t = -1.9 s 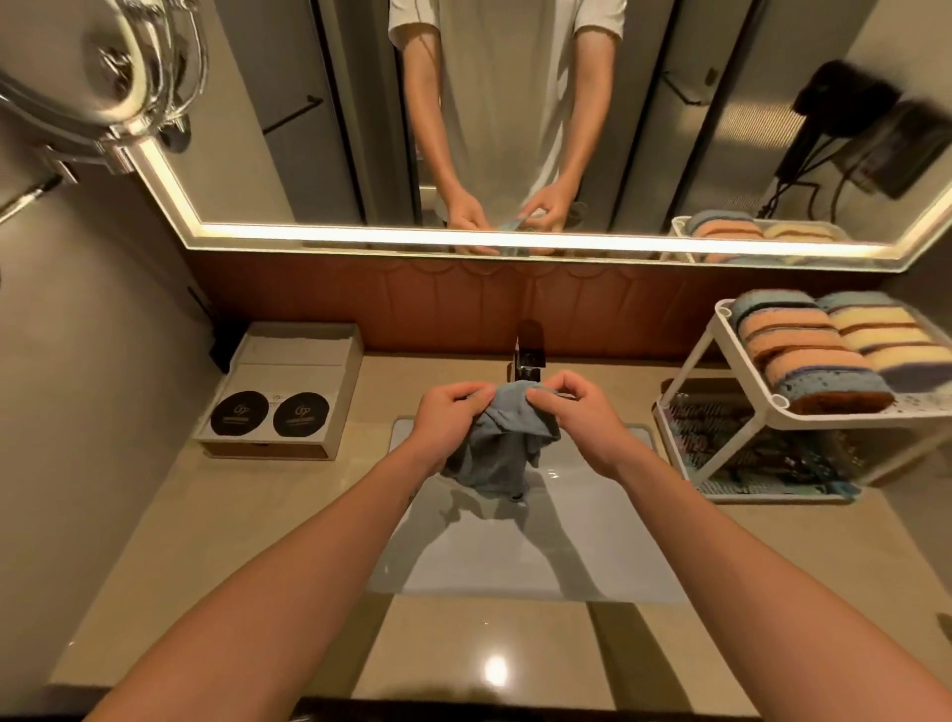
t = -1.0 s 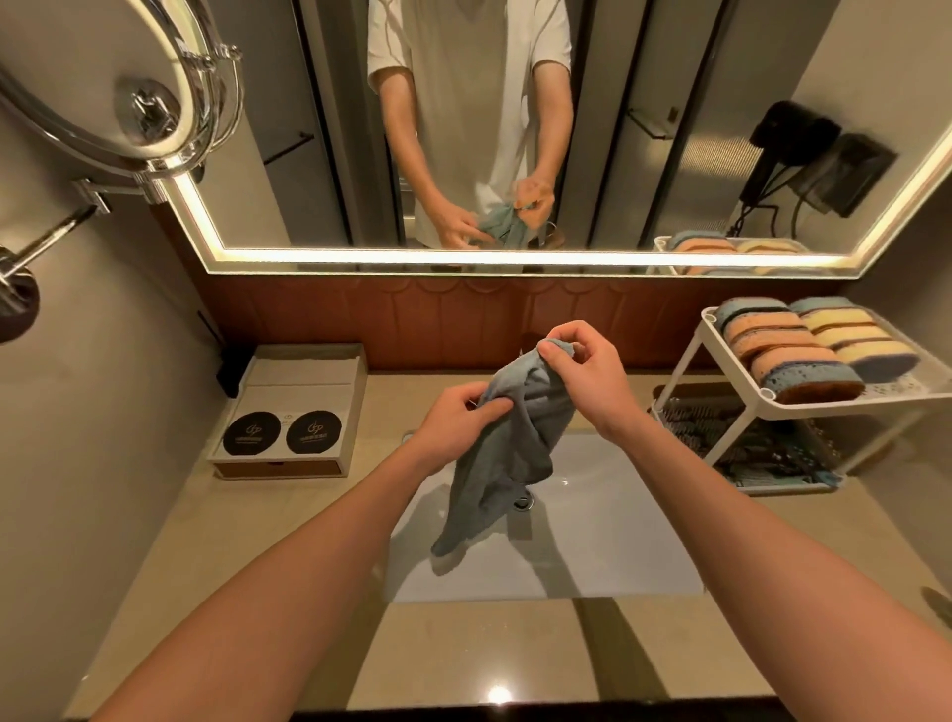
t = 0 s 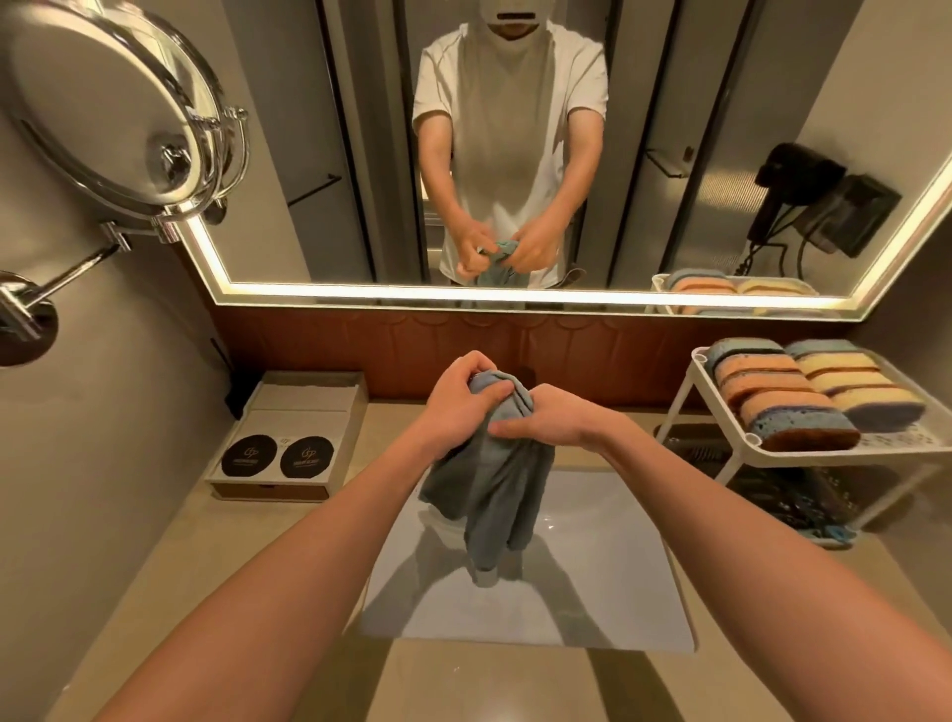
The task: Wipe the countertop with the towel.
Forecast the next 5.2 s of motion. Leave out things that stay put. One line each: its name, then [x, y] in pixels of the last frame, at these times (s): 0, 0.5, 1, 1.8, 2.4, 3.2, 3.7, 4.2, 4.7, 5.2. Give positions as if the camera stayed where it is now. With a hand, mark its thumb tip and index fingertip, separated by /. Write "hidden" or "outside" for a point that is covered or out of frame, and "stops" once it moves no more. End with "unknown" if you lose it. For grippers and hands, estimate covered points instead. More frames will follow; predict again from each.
blue striped towel: [495, 464] [510, 463] [511, 438] [492, 441] [481, 460] [508, 462] [518, 440] [522, 406] [520, 401] [508, 445]
left hand: [511, 381]/[500, 379] [476, 412]/[516, 453] [547, 458]/[516, 400] [463, 415]/[475, 418] [481, 395]/[493, 400] [481, 415]/[493, 406] [499, 440]/[501, 401] [529, 446]/[525, 426] [495, 419]/[490, 399] [518, 432]/[514, 379]
right hand: [489, 421]/[500, 428] [526, 365]/[511, 386] [531, 370]/[497, 380] [529, 425]/[510, 407] [505, 418]/[501, 403] [503, 426]/[511, 433] [525, 403]/[508, 403] [545, 382]/[525, 368] [578, 404]/[573, 390] [503, 450]/[522, 387]

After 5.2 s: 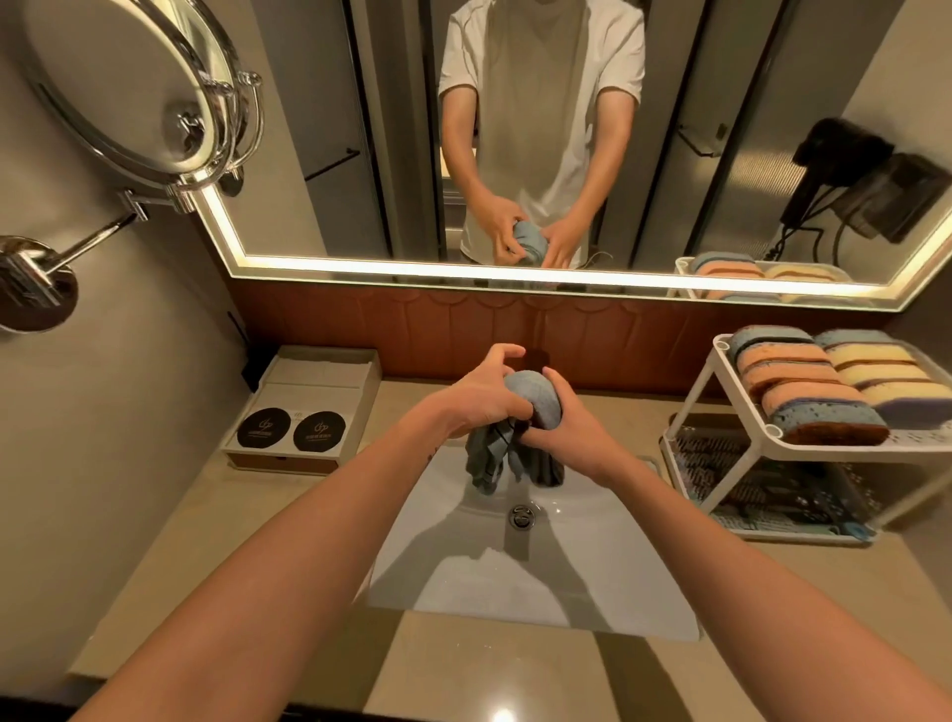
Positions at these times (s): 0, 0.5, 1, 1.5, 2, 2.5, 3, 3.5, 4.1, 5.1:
blue striped towel: [518, 427] [529, 433] [514, 409] [525, 434] [523, 434] [531, 455] [530, 467] [540, 460] [528, 472] [534, 480]
left hand: [529, 414]/[526, 361] [540, 383]/[525, 370] [532, 452]/[532, 424] [524, 466]/[522, 424] [518, 462]/[514, 453] [534, 487]/[527, 453] [519, 472]/[528, 449] [537, 492]/[534, 486] [509, 466]/[522, 453] [528, 506]/[523, 503]
right hand: [513, 432]/[534, 370] [533, 396]/[518, 393] [553, 420]/[552, 399] [536, 447]/[541, 419] [537, 462]/[538, 404] [543, 471]/[547, 441] [532, 493]/[537, 473] [549, 485]/[551, 439] [545, 480]/[535, 473] [546, 488]/[539, 459]

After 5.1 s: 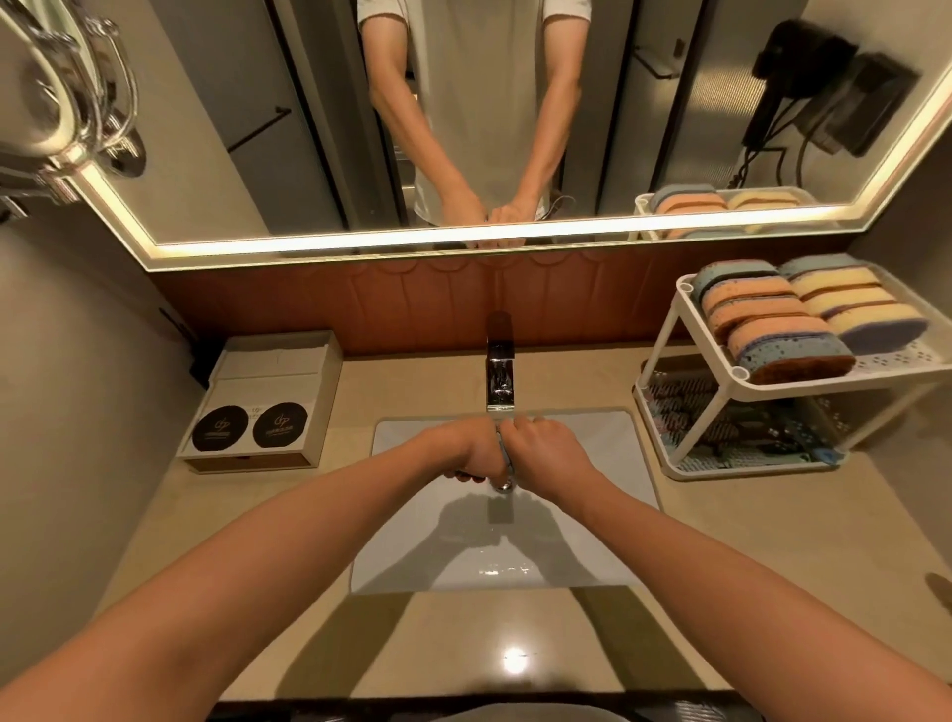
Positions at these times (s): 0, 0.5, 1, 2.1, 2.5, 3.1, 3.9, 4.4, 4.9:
blue striped towel: [503, 451] [500, 455] [499, 435] [484, 392] [494, 421] [458, 412] [445, 457] [451, 456] [445, 447]
left hand: [499, 479]/[492, 477] [492, 472]/[489, 462] [521, 473]/[506, 463] [428, 378]/[413, 378] [473, 374]/[446, 395] [431, 385]/[449, 386] [435, 388]/[429, 352] [421, 383]/[444, 375] [409, 385]/[396, 384]
right hand: [517, 457]/[507, 428] [519, 466]/[511, 455] [518, 456]/[494, 408] [487, 377]/[495, 375] [501, 361]/[481, 384] [494, 387]/[475, 407] [466, 378]/[464, 427] [459, 459]/[470, 455] [482, 426]/[480, 411]

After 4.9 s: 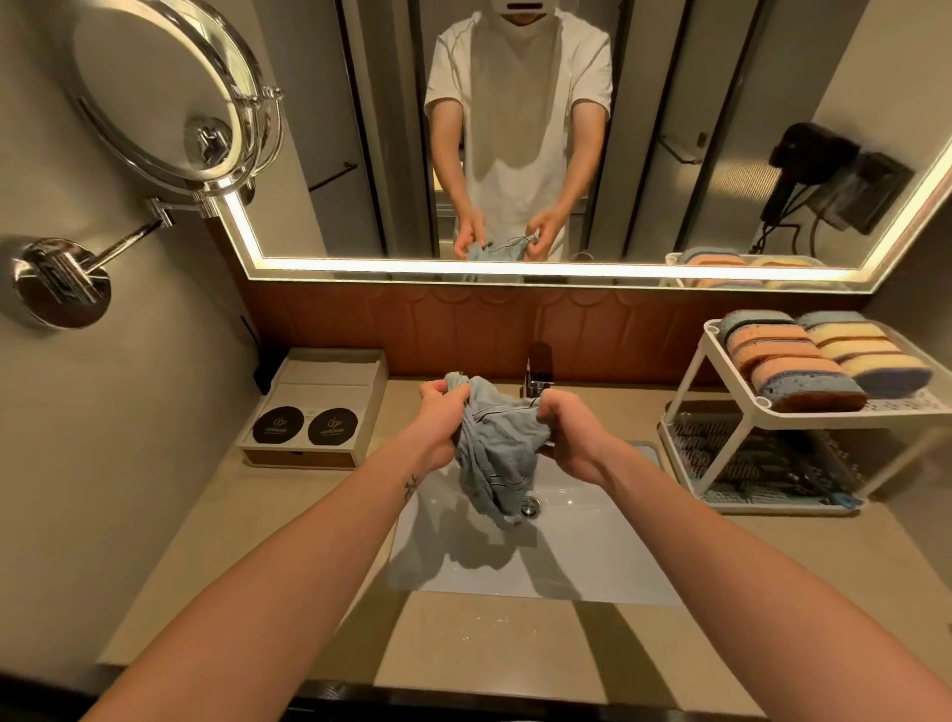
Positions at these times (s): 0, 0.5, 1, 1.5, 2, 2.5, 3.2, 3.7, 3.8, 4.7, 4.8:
blue striped towel: [498, 442] [514, 460] [511, 452] [512, 432] [514, 442] [514, 444] [521, 432] [523, 433] [522, 432] [531, 483] [526, 476]
left hand: [469, 388]/[456, 387] [437, 377]/[447, 378] [411, 388]/[420, 372] [389, 353]/[395, 353] [439, 387]/[432, 365] [407, 382]/[426, 360] [423, 390]/[440, 367] [424, 366]/[435, 371] [424, 366]/[430, 373] [513, 413]/[514, 409] [518, 412]/[515, 409]
right hand: [536, 421]/[532, 412] [556, 386]/[548, 380] [584, 366]/[590, 352] [595, 372]/[591, 352] [609, 365]/[609, 362] [595, 382]/[589, 380] [608, 360]/[605, 346] [617, 376]/[611, 384] [618, 370]/[613, 383] [535, 400]/[529, 403] [531, 400]/[526, 401]

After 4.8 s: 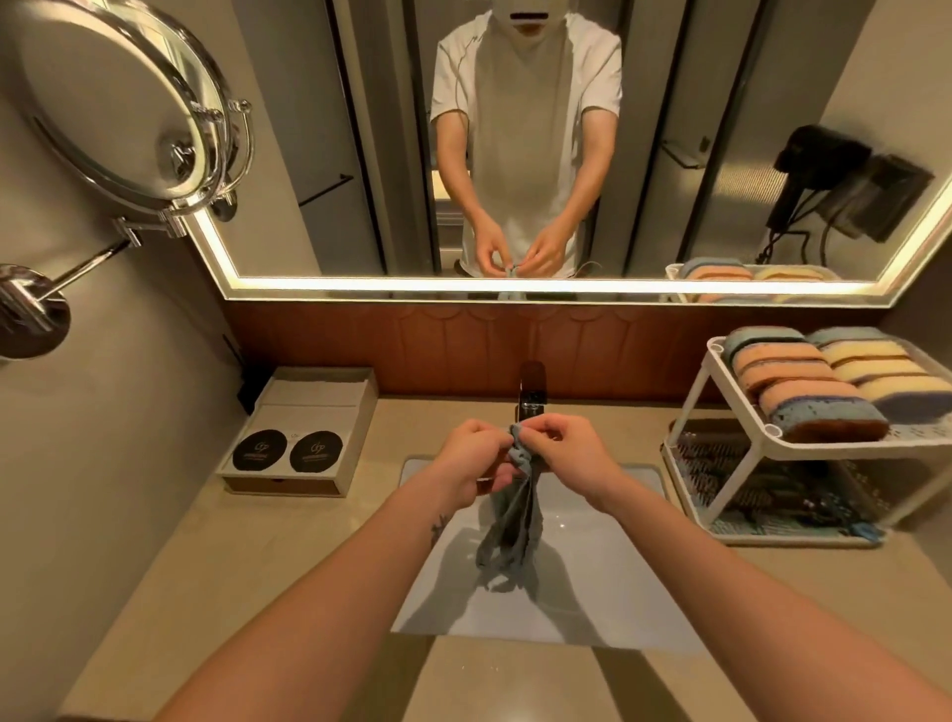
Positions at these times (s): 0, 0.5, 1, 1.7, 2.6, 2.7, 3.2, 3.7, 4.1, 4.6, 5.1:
blue striped towel: [513, 514] [505, 530] [519, 502] [527, 487] [531, 487] [532, 489] [520, 483] [537, 491] [539, 480] [518, 496] [516, 493]
left hand: [504, 442]/[502, 438] [501, 451]/[507, 434] [507, 439]/[514, 454] [485, 457]/[484, 447] [474, 443]/[470, 458] [475, 438]/[466, 451] [476, 396]/[477, 404] [490, 395]/[515, 417] [544, 471]/[542, 456] [527, 435]/[523, 430] [500, 472]/[486, 418]
right hand: [518, 430]/[513, 430] [500, 450]/[498, 435] [529, 425]/[522, 408] [554, 406]/[545, 394] [553, 415]/[537, 408] [562, 410]/[544, 406] [550, 390]/[535, 403] [519, 400]/[516, 415] [559, 368]/[560, 379] [538, 447]/[544, 454] [552, 454]/[552, 423]

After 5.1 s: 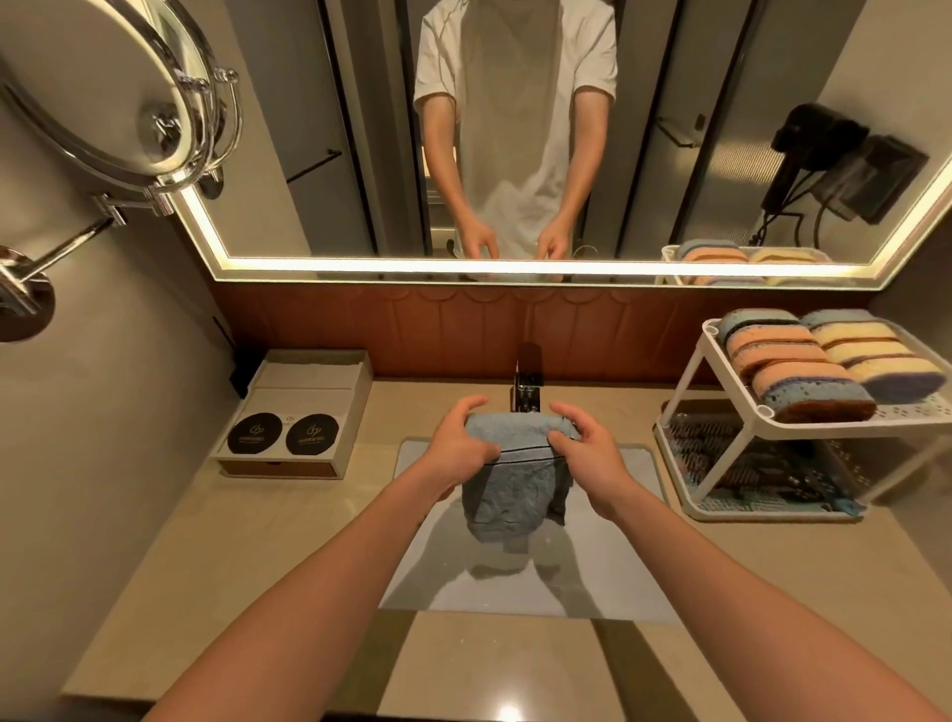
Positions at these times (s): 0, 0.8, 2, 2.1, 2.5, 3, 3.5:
blue striped towel: [515, 473] [506, 457] [557, 492] [592, 506] [774, 577] [849, 612] [809, 598]
left hand: [499, 453]/[484, 400] [476, 395]/[508, 445] [547, 472]/[533, 469] [572, 490]/[564, 472] [751, 538]/[744, 530] [809, 555]/[799, 530] [810, 630]/[797, 586]
right hand: [550, 435]/[550, 404] [495, 435]/[504, 446] [590, 455]/[582, 445] [629, 466]/[620, 454] [827, 540]/[824, 524] [894, 580]/[893, 551] [848, 639]/[830, 589]

